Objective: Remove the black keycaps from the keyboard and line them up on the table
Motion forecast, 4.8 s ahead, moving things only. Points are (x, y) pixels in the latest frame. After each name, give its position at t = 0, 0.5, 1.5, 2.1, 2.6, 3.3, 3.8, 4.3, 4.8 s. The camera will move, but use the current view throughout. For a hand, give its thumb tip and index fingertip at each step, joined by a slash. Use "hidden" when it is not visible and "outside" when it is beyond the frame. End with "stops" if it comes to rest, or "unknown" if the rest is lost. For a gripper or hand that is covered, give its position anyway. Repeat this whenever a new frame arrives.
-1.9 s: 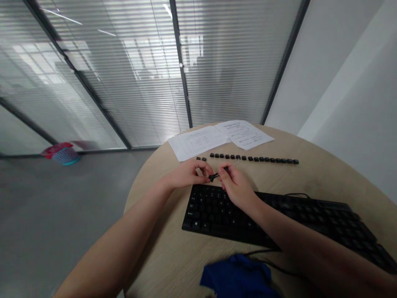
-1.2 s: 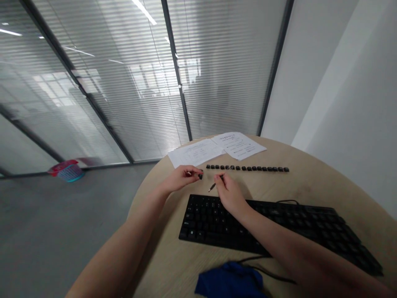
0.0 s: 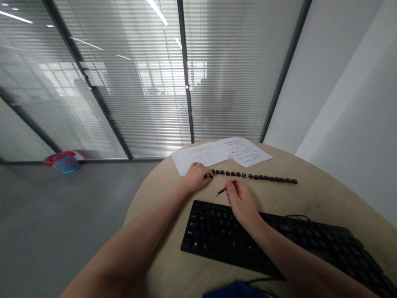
black keycap puller: (227, 188) (227, 188) (217, 201) (218, 200) (225, 194) (227, 191) (236, 186) stops
black keycap: hidden hidden hidden hidden (214, 204) (217, 197) (218, 177) stops
left hand: (209, 179)/(212, 177) (208, 177)/(212, 175) (212, 210)/(211, 209) (211, 210)/(210, 207) (210, 209)/(213, 207) (215, 199)/(218, 197) (216, 178)/(220, 176) (217, 179)/(220, 178) (216, 177)/(216, 175)
right hand: (227, 180)/(224, 187) (227, 180)/(225, 187) (212, 205)/(213, 210) (210, 206)/(212, 211) (221, 189)/(222, 197) (226, 182)/(225, 189) (239, 174)/(236, 184) stops

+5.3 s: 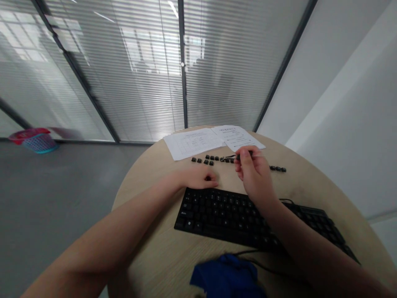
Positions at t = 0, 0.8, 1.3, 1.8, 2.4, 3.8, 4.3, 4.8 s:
black keycap puller: (235, 156) (228, 185) (224, 189) (229, 185) (233, 180) (234, 183) stops
black keycap: hidden hidden hidden (218, 189) (225, 182) (218, 163) stops
left hand: (217, 184)/(209, 188) (219, 187)/(211, 189) (217, 188)/(211, 189) (217, 188)/(212, 189) (220, 185)/(220, 183) (215, 166)/(218, 166) (215, 166)/(217, 164) (214, 165)/(218, 162)
right hand: (241, 148)/(236, 154) (225, 182)/(223, 187) (218, 193)/(217, 196) (228, 184)/(226, 189) (235, 176)/(233, 180) (234, 176)/(232, 184) stops

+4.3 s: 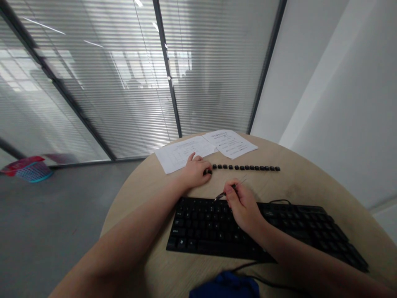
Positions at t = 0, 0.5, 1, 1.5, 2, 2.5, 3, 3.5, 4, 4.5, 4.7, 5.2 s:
black keycap puller: (225, 193) (226, 193) (224, 195) (223, 196) (222, 200) (233, 185) (234, 182) (234, 182) (232, 185) stops
black keycap: hidden hidden hidden hidden hidden (222, 190) (223, 189) (223, 188) (214, 170) (217, 174) (216, 173) (214, 171)
left hand: (209, 175)/(211, 173) (208, 174)/(212, 170) (223, 189)/(220, 194) (224, 193)/(222, 197) unknown
right hand: (225, 186)/(225, 195) (226, 186)/(225, 194) (221, 190)/(220, 197) (217, 200)/(217, 205) (215, 204)/(216, 208) (239, 173)/(235, 182) (240, 169)/(236, 180) (238, 171)/(233, 181) (238, 172)/(233, 182) (234, 174)/(229, 183) stops

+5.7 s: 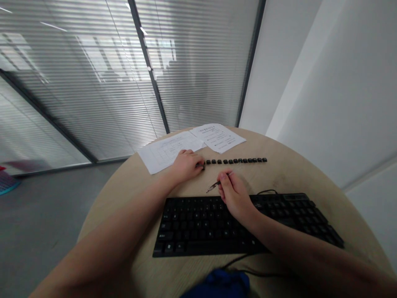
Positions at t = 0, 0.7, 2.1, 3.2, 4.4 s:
black keycap puller: (216, 184) (212, 196) (212, 200) (217, 188) (219, 185)
black keycap: hidden hidden hidden (207, 192) (206, 168)
left hand: (199, 166)/(201, 165) (207, 189)/(204, 195) (207, 190)/(204, 197) (206, 194)/(209, 191) (207, 171)/(208, 170)
right hand: (220, 173)/(216, 181) (210, 183)/(213, 193) (205, 205)/(208, 209) (217, 181)/(217, 188) (219, 179)/(218, 188)

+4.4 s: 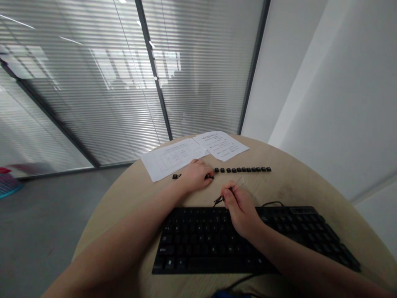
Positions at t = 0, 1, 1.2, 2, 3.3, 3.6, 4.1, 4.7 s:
black keycap puller: (223, 196) (223, 197) (222, 195) (225, 199) (230, 201) (228, 208) (226, 214) (228, 203)
left hand: (210, 179)/(211, 179) (207, 179)/(205, 186) (209, 195)/(207, 203) (213, 202)/(212, 207) (202, 203)/(210, 205) (203, 203)/(211, 205) (203, 203)/(211, 205) (208, 201)/(213, 199)
right hand: (224, 189)/(223, 199) (224, 189)/(222, 197) (225, 185)/(223, 193) (222, 194)/(224, 201) (223, 203)/(225, 211) (221, 213)/(221, 216) (218, 219)/(221, 222) (228, 198)/(228, 205)

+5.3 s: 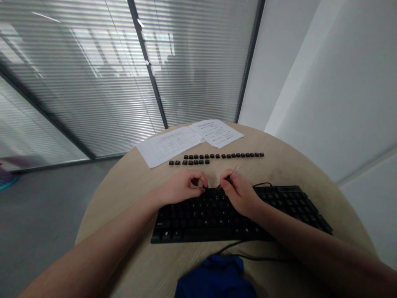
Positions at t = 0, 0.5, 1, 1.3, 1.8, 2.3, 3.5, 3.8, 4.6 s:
black keycap: (205, 187) (213, 163) stops
left hand: (203, 190)/(206, 189) (212, 165)/(214, 164) (211, 164)/(212, 163) (206, 161)/(208, 159) (201, 187)/(200, 188) (205, 189)/(203, 193) (205, 189)/(203, 193) (208, 190)/(210, 187) (209, 197)/(210, 197)
right hand: (219, 181)/(220, 187) (217, 186)/(218, 190) (216, 186)/(217, 190) (218, 185)/(218, 189) (221, 186)/(220, 190) (223, 179)/(227, 185) (227, 181)/(227, 187) (225, 181)/(224, 185) (220, 190)/(218, 192)

